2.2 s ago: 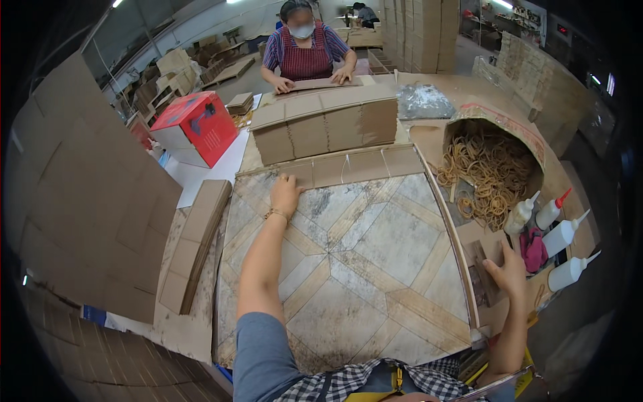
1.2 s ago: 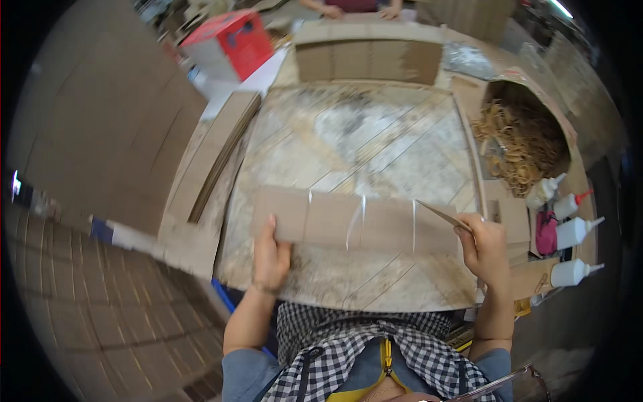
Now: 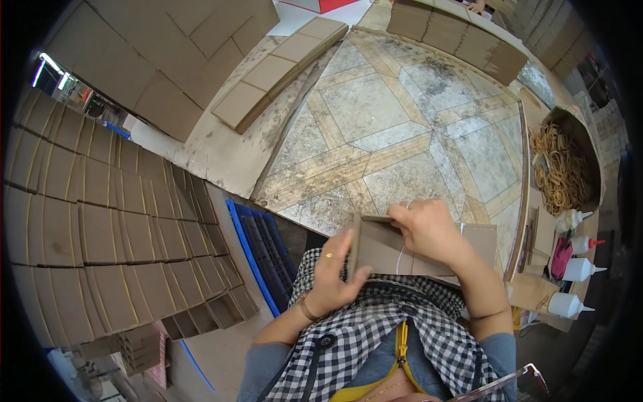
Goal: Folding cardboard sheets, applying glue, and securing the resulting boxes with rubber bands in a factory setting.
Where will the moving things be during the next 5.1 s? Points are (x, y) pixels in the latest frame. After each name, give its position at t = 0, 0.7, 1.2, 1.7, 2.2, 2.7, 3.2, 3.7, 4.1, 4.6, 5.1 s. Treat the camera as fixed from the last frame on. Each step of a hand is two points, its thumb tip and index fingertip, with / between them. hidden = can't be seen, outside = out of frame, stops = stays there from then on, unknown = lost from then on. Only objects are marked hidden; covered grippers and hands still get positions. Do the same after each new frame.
creased cardboard box strip: (417, 249) (430, 249) (462, 265) (473, 229) (471, 227) (466, 227) (471, 229) (471, 230) (452, 236) (490, 223) (471, 226)
small square cardboard panel: (378, 218) (403, 220) (449, 222) (485, 200) hidden hidden hidden hidden (461, 203) (477, 220) (455, 227)
yellow rubber band: hidden hidden hidden hidden hidden hidden hidden (479, 195) (460, 209) (476, 227) (422, 212)
left hand: (369, 268)/(347, 230) (371, 261)/(378, 211) (403, 248)/(432, 206) (449, 232)/(463, 188) (436, 218)/(446, 205) (435, 217)/(441, 206) (452, 207)/(455, 203) (435, 173)/(440, 173) (432, 190)/(436, 183) (446, 223)/(463, 158) (434, 202)/(443, 181)
right hand: (403, 226)/(402, 221) (428, 223)/(432, 210) (480, 301)/(485, 291) (485, 256)/(515, 229) (555, 216)/(557, 214) (557, 197)/(556, 197) (543, 163)/(543, 158) (517, 211)/(520, 202) (479, 216)/(478, 211) (497, 231)/(506, 201) (489, 227)/(488, 206)

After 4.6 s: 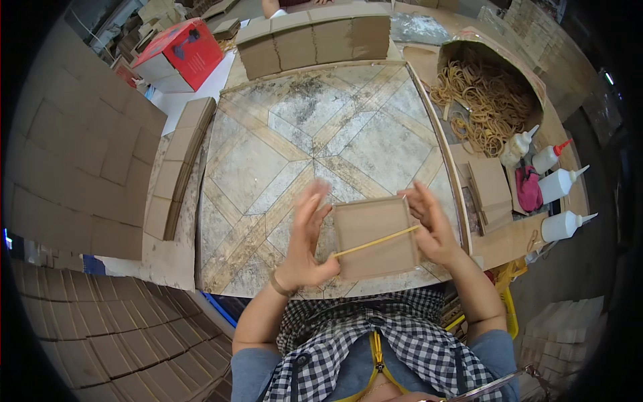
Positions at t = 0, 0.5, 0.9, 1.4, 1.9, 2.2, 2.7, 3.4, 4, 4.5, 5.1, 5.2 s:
creased cardboard box strip: (375, 239) (371, 242) (376, 246) (377, 224) (377, 224) (377, 224) (376, 226) (384, 261) (309, 280) (252, 350) outside outside
yellow rubber band: (377, 241) (331, 244) (369, 199) hidden hidden hidden hidden (369, 297) (317, 298) hidden hidden hidden
yellow rubber band: hidden hidden hidden (469, 143) (375, 239) (378, 259) (356, 197) (400, 261) (331, 247) hidden hidden hidden
left hand: (337, 255)/(317, 192) (337, 229)/(342, 202) (325, 238)/(326, 227) (343, 281)/(336, 249) (367, 250)/(372, 217) (318, 262)/(324, 228) (333, 201)/(341, 195) (301, 257)/(293, 227) (298, 312)/(276, 299) (251, 358)/(226, 347) outside outside
right hand: (413, 225)/(408, 190) (412, 220)/(400, 199) (405, 203)/(402, 219) (482, 132)/(481, 131) (385, 233)/(388, 222) (434, 245)/(432, 220) (407, 191)/(395, 184) (407, 224)/(392, 202) (340, 224)/(323, 202) (266, 305)/(248, 295) (260, 336)/(257, 333) (269, 326)/(267, 324)

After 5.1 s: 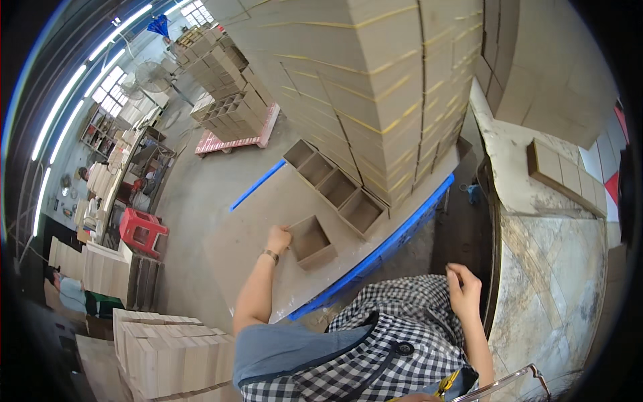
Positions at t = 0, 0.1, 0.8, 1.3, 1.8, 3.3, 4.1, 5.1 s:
creased cardboard box strip: (311, 242) (294, 228) (284, 181) (283, 171) hidden hidden hidden hidden
bunch of creased cardboard strips: (568, 178) (568, 178) (568, 178) (568, 178) (568, 178) (584, 188) (583, 183) (535, 345)
left hand: (289, 234)/(294, 227) (275, 224)/(279, 218) (277, 189)/(271, 184) (288, 184)/(273, 177) (536, 281)/(542, 286) (573, 189)/(575, 163) (569, 191)/(578, 157) (533, 306)/(560, 315)
right hand: (451, 272)/(451, 267) (455, 279)/(454, 275) (455, 289)/(454, 288) (461, 303)/(463, 296) outside outside outside/(514, 399) (509, 397)/(544, 376)

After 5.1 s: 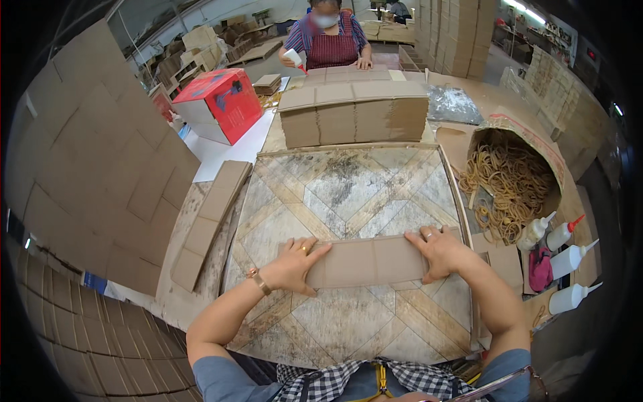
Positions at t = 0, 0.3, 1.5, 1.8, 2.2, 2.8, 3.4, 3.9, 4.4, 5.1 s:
bunch of creased cardboard strips: (370, 260) (372, 223) (372, 211) (372, 221) (375, 220) (371, 249) (378, 247) (374, 244) (369, 238) (363, 240)
left hand: (313, 295)/(332, 247) (317, 246)/(338, 204) (315, 249)/(335, 210) (324, 262)/(341, 225) (321, 261)/(339, 222) (320, 317)/(336, 278) (291, 275)/(291, 260) (269, 217)/(276, 215) (283, 170)/(285, 171) (287, 164)/(288, 162)
right hand: (427, 284)/(411, 233) (427, 242)/(411, 197) (425, 239)/(409, 198) (431, 256)/(418, 212) (430, 263)/(420, 218) (431, 312)/(424, 268) (424, 353)/(430, 338) (532, 296)/(530, 289) (563, 310)/(557, 291) (559, 316)/(563, 290)

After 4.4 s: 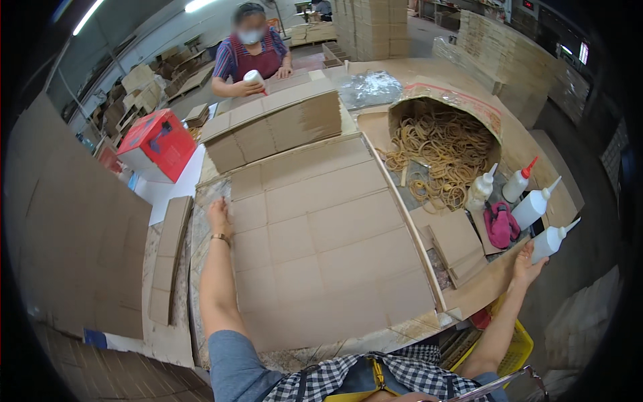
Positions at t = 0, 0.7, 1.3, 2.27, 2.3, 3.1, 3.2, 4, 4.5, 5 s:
white glue bottle: (547, 243) (546, 243) (541, 245) (490, 253) (489, 252) (329, 166) (298, 150) (237, 143) (249, 137) (319, 113)
left hand: (220, 197)/(222, 197) (222, 190)/(223, 187) (225, 263)/(228, 256) (281, 350)/(269, 329) (283, 351)/(269, 331) (289, 354)/(281, 340) (291, 353)/(282, 339) (300, 357)/(288, 341) stops
right hand: (545, 254)/(532, 238) (543, 260)/(539, 234) (542, 263)/(538, 240) (511, 268)/(503, 238) (511, 269)/(502, 237) (338, 163)/(349, 150) (302, 149)/(317, 136) (238, 148)/(251, 129) (251, 140)/(262, 123) (320, 114)/(330, 104)

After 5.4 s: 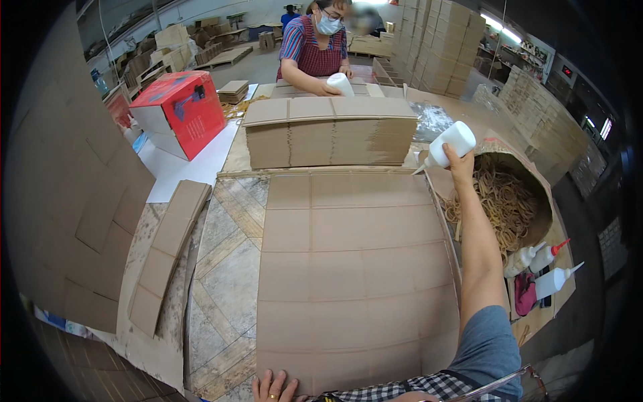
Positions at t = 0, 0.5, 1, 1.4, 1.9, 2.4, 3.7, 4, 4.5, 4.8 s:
white glue bottle: (451, 145) (452, 144) (316, 171) (306, 170) (385, 166) (476, 175) (323, 209) (402, 206) (489, 209) (493, 211)
right hand: (445, 145)/(456, 138) (445, 142)/(458, 137) (306, 179)/(317, 166) (294, 181)/(308, 162) (381, 170)/(389, 160) (473, 175)/(480, 167) (315, 223)/(324, 203) (400, 216)/(404, 200) (490, 214)/(492, 204) (490, 218)/(499, 206)

